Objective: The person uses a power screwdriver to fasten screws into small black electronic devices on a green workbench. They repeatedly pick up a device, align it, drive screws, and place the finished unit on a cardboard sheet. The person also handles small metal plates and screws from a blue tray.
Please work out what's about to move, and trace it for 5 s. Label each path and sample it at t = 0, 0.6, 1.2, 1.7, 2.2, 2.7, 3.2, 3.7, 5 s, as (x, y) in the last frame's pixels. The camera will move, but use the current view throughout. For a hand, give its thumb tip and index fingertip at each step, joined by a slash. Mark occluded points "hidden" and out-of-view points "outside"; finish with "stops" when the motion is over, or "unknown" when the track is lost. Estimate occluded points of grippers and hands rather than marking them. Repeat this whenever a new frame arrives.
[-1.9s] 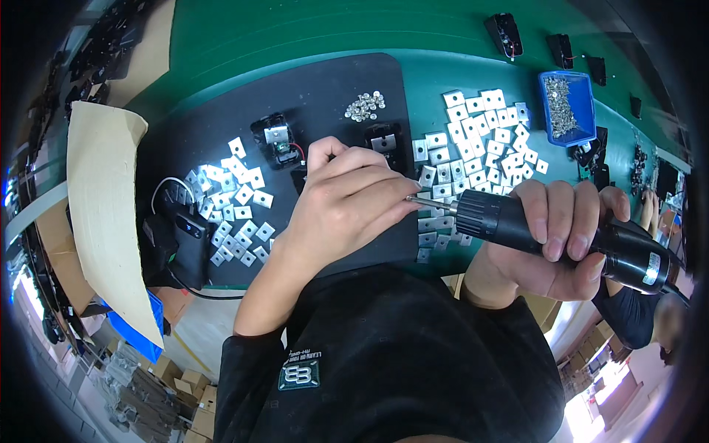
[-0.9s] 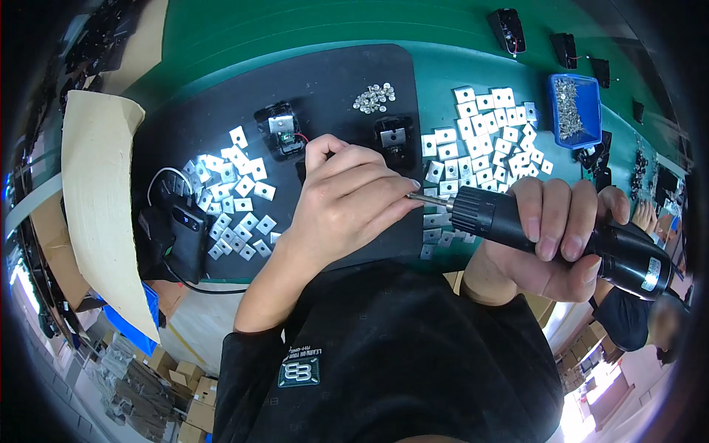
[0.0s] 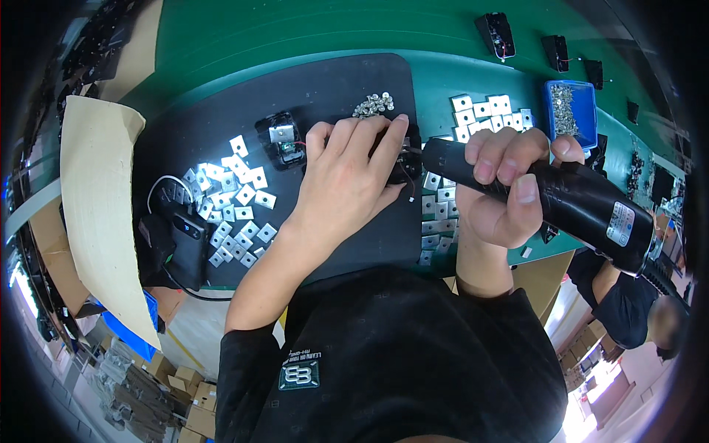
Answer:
black power screwdriver: (543, 194) (536, 199) (426, 393) (424, 186) (377, 193) (429, 168) stops
large cardboard sheet: (100, 205) (100, 205) (100, 205) (100, 205) (105, 217) (101, 216) (78, 84) (150, 12) (201, 35)
small black device: (403, 162) (406, 158) (370, 179) stops
left hand: (390, 187)/(404, 123) (398, 182)/(411, 121) (340, 214)/(332, 168) (153, 234)/(167, 194) (131, 208)/(153, 180) (155, 199)/(149, 155) (78, 248)/(74, 183) (159, 137)/(179, 108) (94, 172)/(100, 162)
right hand: (523, 181)/(568, 137) (467, 167)/(516, 151) (469, 310)/(512, 204) (426, 161)/(460, 117) (403, 165)/(415, 136) (172, 45)/(186, 22) outside outside outside

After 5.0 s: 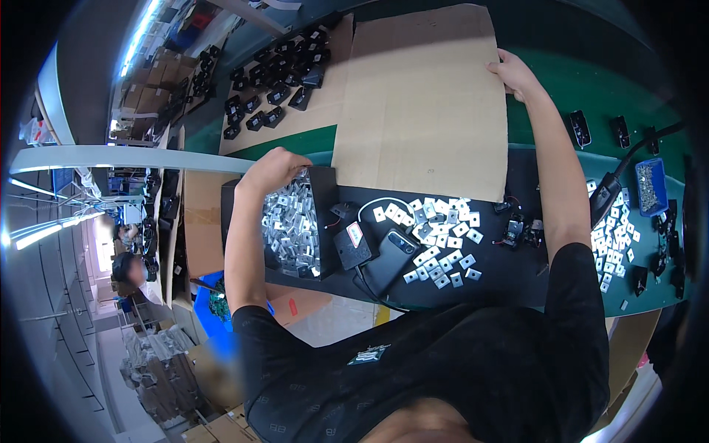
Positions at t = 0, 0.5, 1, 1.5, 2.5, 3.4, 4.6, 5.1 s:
black power screwdriver: (602, 202) (602, 202) (602, 202) (602, 202) (562, 219) (604, 275) (599, 295) (603, 286)
large cardboard sheet: (423, 102) (421, 106) (403, 104) (398, 111) (415, 122) stops
small black device: (510, 206) (510, 206) (510, 206) (510, 206) hidden (369, 55) (378, 63) (378, 63)
small black device: (534, 234) (534, 234) (534, 234) (534, 234) (534, 234) (534, 234) (420, 80) (383, 99)
small black device: (553, 223) (553, 223) (553, 223) (553, 223) (553, 223) (553, 223) (433, 85) (400, 86)
left hand: (302, 168)/(308, 164) (303, 170)/(310, 164) (301, 168)/(308, 164) (306, 164)/(311, 159) (507, 235)/(516, 190) (382, 68)/(365, 40) (424, 101)/(436, 76) (470, 173)/(476, 162)
right hand: (485, 62)/(483, 54) (483, 69)/(481, 59) (461, 66)/(460, 56) (464, 54)/(475, 44) (549, 221)/(556, 180) (587, 274)/(610, 247) (582, 298)/(612, 273) (580, 295)/(603, 259)

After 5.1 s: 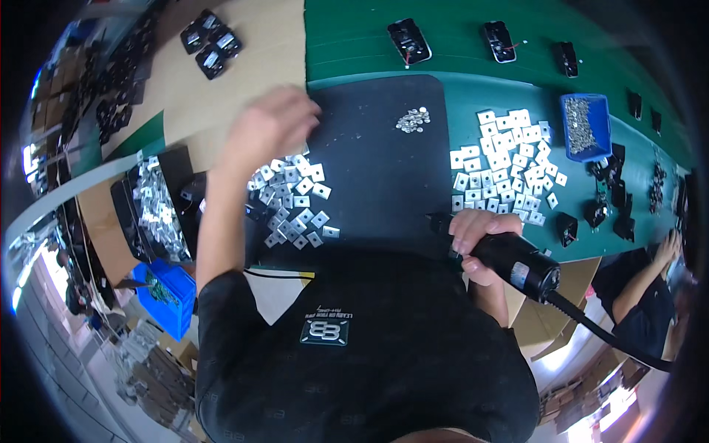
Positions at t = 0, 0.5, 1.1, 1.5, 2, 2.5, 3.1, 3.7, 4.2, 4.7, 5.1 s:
black power screwdriver: (498, 253) (534, 165) (539, 175) (529, 219) (527, 221) (551, 244) (544, 255) (540, 250) (535, 239) (523, 226) (525, 222)
small black device: (409, 41) (409, 41) (409, 41) (409, 41) (387, 43) (383, 166) (388, 170) stops
small square metal plate: hidden (319, 178) (353, 98) (390, 42) (383, 43) (385, 160) (388, 165) (391, 170) stops
left hand: (304, 124)/(309, 109) (315, 184)/(321, 169) (345, 107)/(341, 98) (383, 44)/(375, 36) (384, 44)/(375, 25) (379, 154)/(381, 133) (418, 207)/(418, 193) (411, 214)/(409, 197) (405, 209)/(411, 188) (401, 206)/(407, 188) (386, 211)/(396, 155)
right hand: (459, 266)/(492, 224) (505, 151)/(547, 125) (524, 168)/(559, 137) (520, 222)/(550, 188) (517, 225)/(548, 189) (554, 276)/(588, 229) (537, 305)/(582, 254) (533, 291)/(570, 238) (531, 275)/(562, 212) (509, 256)/(538, 195) (501, 237)/(531, 187)

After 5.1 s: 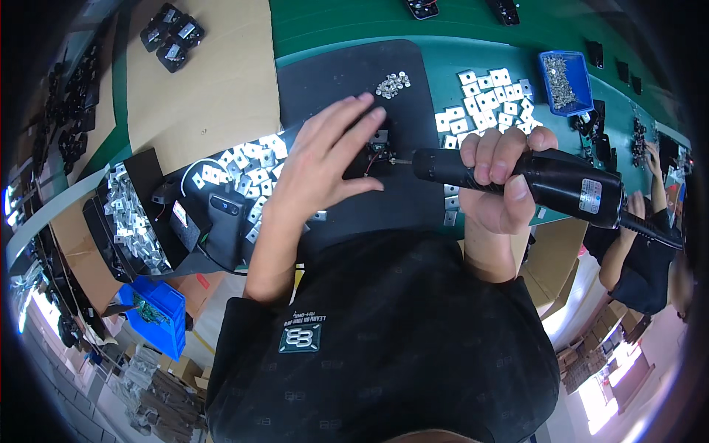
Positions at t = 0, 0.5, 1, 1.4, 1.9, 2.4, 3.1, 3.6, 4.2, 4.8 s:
black power screwdriver: (521, 179) (512, 162) (506, 163) (500, 153) (537, 156) (525, 112) (538, 128) (524, 142) (551, 172) (491, 120)
small black device: (374, 148) (380, 149) (380, 146) (381, 147) (177, 84) (169, 85) stops
small black device: (421, 7) (421, 7) (421, 7) (421, 7) (421, 7) (421, 7) (421, 7) (421, 7) (364, 120) (350, 158)
small square metal plate: (379, 137) (383, 137) (383, 135) (383, 134) (174, 81) stops
small square metal plate: hidden hidden hidden hidden hidden (263, 157) (328, 94) outside (346, 115) (352, 149)
left hand: (375, 184)/(381, 119) (378, 169)/(388, 114) (379, 168)/(391, 114) (386, 166)/(390, 112) (190, 92)/(164, 63) (271, 161)/(252, 157) (327, 99)/(314, 91) (364, 1)/outside (340, 116)/(335, 97) (355, 156)/(349, 123)
right hand: (516, 187)/(537, 133) (485, 160)/(520, 116) (463, 154)/(496, 132) (451, 145)/(485, 124) (532, 144)/(555, 114) (507, 89)/(536, 74) (532, 120)/(551, 90) (500, 135)/(520, 105) (564, 183)/(581, 140) (470, 109)/(492, 79)

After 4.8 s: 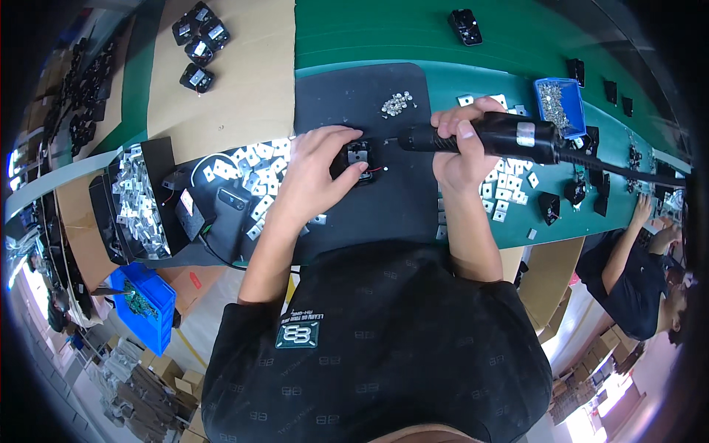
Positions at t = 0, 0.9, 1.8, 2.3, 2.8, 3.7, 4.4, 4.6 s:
black power screwdriver: (482, 136) (510, 207) (477, 175) (469, 179) (485, 169) (522, 160) (514, 185) (511, 183)
small black device: (354, 162) (355, 155) (363, 165) (364, 161) (361, 151) (236, 60) stops
small square metal plate: (357, 157) (359, 156) (363, 157) (366, 154) (360, 145) (237, 58) stops
left hand: (359, 164)/(357, 134) (379, 186)/(375, 174) (361, 186)/(363, 137) (365, 185)/(369, 135) (354, 170)/(358, 120) (285, 160)/(295, 143) (277, 181)/(285, 162) (291, 182)/(295, 165)
right hand: (463, 126)/(485, 101) (528, 227)/(548, 173) (445, 171)/(475, 141) (417, 171)/(449, 154) (467, 162)/(498, 137) (531, 155)/(549, 122) (516, 193)/(534, 158) (512, 192)/(527, 155)

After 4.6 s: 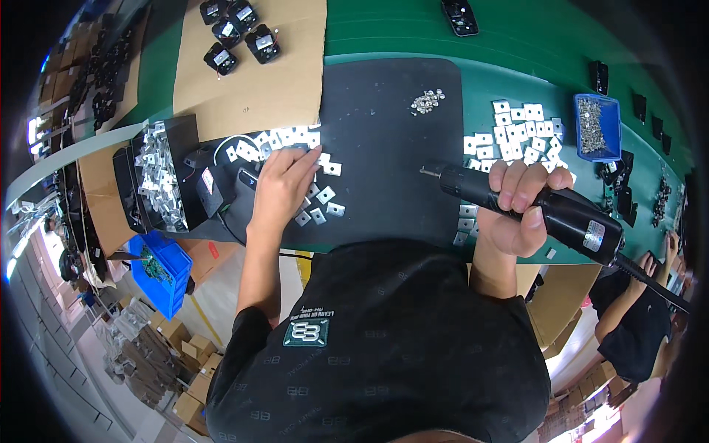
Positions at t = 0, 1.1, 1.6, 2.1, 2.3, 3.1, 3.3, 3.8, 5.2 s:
black power screwdriver: (534, 206) (555, 225) (566, 232) (551, 233) (553, 242) (539, 219) (534, 214) (519, 192) (586, 218)
small black device: (460, 17) (460, 17) (396, 96) (386, 139) (386, 139) (386, 139) (386, 139) (388, 155) (322, 18)
small square metal plate: (314, 154) (436, 9) (392, 91) (391, 126) (390, 141) (390, 141) (390, 141) (393, 144) (323, 10)
left hand: (313, 170)/(318, 153) (439, 11)/(430, 0) (391, 89)/(389, 72) (409, 188)/(421, 157) (422, 191)/(425, 175) (415, 184)/(413, 170) (413, 183)/(411, 168) (397, 178)/(397, 121) (334, 35)/outside
right hand: (533, 217)/(556, 178) (536, 232)/(561, 202) (566, 244)/(585, 208) (568, 258)/(597, 212) (569, 266)/(597, 218) (555, 246)/(580, 198) (550, 242)/(575, 192) (517, 197)/(546, 158) (592, 218)/(620, 195)

